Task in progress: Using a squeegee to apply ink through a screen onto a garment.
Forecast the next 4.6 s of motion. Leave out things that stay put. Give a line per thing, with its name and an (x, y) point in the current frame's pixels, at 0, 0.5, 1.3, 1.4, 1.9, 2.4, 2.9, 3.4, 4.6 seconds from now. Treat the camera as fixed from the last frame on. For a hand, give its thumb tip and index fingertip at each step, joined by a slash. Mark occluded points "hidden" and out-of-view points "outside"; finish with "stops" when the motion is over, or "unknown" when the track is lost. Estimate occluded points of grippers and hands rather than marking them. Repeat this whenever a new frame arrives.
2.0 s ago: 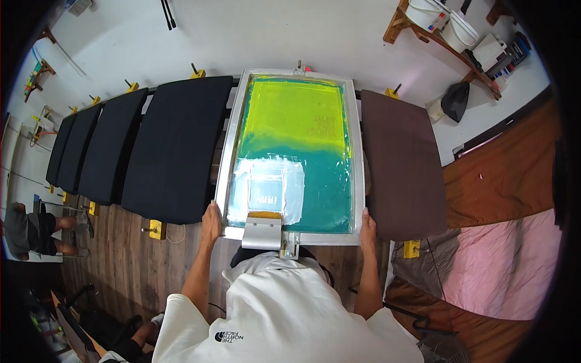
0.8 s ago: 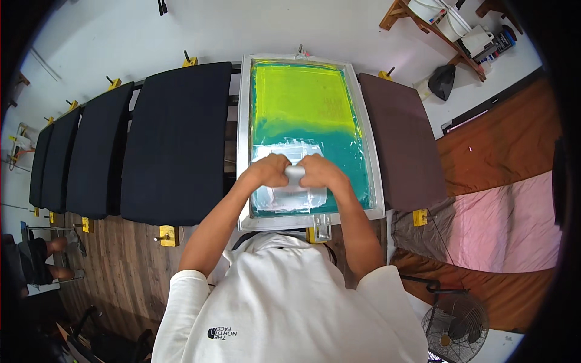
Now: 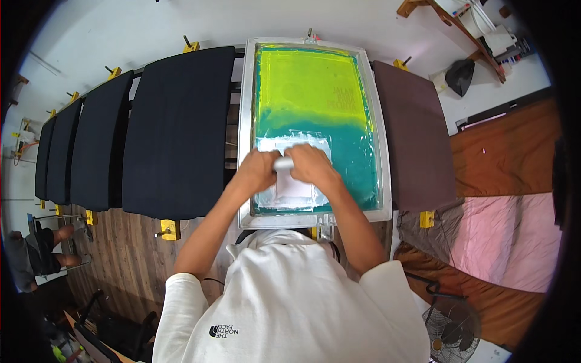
aluminum-handled squeegee: (283, 163) (279, 211) (306, 206) (304, 205) (295, 205) (303, 171) (295, 179) (299, 209) (295, 198)
left hand: (270, 173)/(276, 161) (268, 219)/(274, 203) (291, 213)/(299, 201) (287, 211)/(295, 202) (278, 220)/(292, 198) (286, 177)/(296, 166) (279, 186)/(291, 174) (283, 216)/(296, 200) (280, 213)/(291, 191)
right hand: (297, 168)/(291, 161) (294, 212)/(286, 204) (318, 207)/(312, 199) (315, 211)/(309, 205) (306, 215)/(299, 200) (312, 175)/(306, 165) (305, 184)/(300, 173) (312, 213)/(303, 199) (307, 211)/(299, 191)

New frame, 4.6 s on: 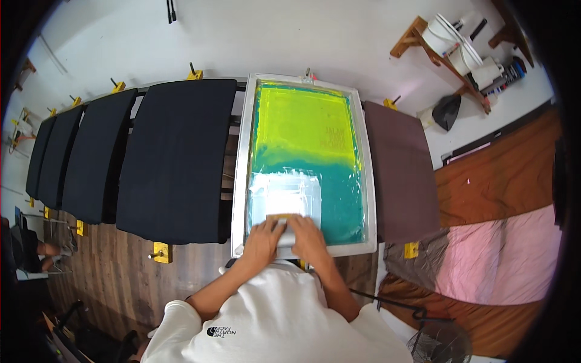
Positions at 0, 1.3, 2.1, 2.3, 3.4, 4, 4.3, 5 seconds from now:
aluminum-handled squeegee: (286, 231) (286, 221) (291, 246) (290, 236) (286, 222) (287, 204) (285, 249) (286, 246)
left hand: (272, 244)/(284, 224) (274, 233)/(286, 212) (277, 254)/(290, 236) (277, 241)/(287, 228) (270, 231)/(282, 214) (273, 210)/(285, 198) (270, 255)/(284, 239) (273, 253)/(283, 234)
right hand: (297, 243)/(291, 224) (297, 231)/(292, 214) (304, 253)/(295, 237) (303, 240)/(294, 227) (297, 229)/(290, 215) (299, 209)/(293, 197) (298, 252)/(291, 241) (299, 250)/(291, 234)

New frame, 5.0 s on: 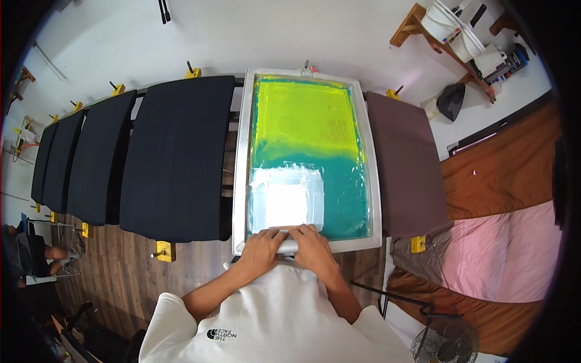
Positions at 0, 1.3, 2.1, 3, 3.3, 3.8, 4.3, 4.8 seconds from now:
aluminum-handled squeegee: (288, 241) (288, 226) (284, 237) (286, 212) (288, 230) (286, 206) (287, 197) (290, 238)
left hand: (274, 248)/(284, 230) (275, 238)/(285, 219) (270, 245)/(283, 226) (270, 218)/(281, 204) (274, 237)/(283, 223) (272, 212)/(284, 197) (271, 204)/(282, 191) (276, 246)/(285, 232)
right hand: (301, 246)/(292, 229) (300, 233)/(291, 217) (297, 242)/(289, 226) (296, 217)/(290, 203) (300, 237)/(293, 223) (297, 211)/(291, 199) (298, 202)/(293, 195) (303, 239)/(294, 229)

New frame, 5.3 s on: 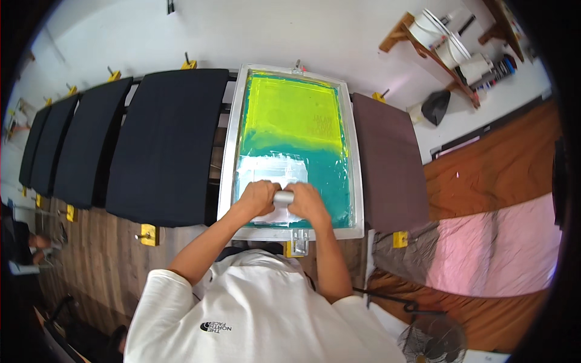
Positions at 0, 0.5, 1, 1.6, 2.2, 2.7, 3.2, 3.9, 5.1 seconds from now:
aluminum-handled squeegee: (283, 197) (279, 181) (279, 224) (277, 230) (275, 210) (272, 174) (273, 216) (275, 228) (272, 230)
left hand: (270, 203)/(275, 194) (264, 188)/(270, 179) (262, 232)/(272, 219) (263, 237)/(273, 221) (259, 219)/(271, 202) (257, 182)/(268, 172) (257, 225)/(268, 210) (259, 234)/(271, 219) (263, 246)/(268, 220)
right hand: (293, 202)/(287, 192) (288, 185)/(281, 176) (289, 229)/(280, 217) (290, 236)/(280, 220) (288, 218)/(279, 202) (283, 182)/(278, 173) (284, 223)/(276, 210) (286, 235)/(278, 219) (284, 238)/(279, 221)

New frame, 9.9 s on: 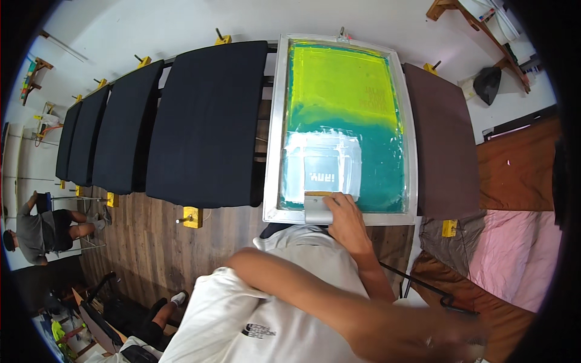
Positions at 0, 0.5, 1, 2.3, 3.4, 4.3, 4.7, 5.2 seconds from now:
aluminum-handled squeegee: (323, 209) (324, 204) (323, 188) (324, 190) (323, 167) (324, 194) (321, 162) (323, 181)
left hand: outside/(462, 331) (311, 210)/(317, 200) (305, 197)/(321, 180) (308, 197)/(321, 181) (308, 175)/(318, 163) (308, 200)/(321, 184) (309, 167)/(318, 156) (308, 188)/(317, 176)
right hand: (336, 220)/(328, 200) (339, 210)/(329, 201) (336, 197)/(327, 184) (337, 201)/(329, 184) (336, 173)/(327, 162) (335, 203)/(326, 184) (334, 167)/(327, 156) (336, 187)/(329, 177)

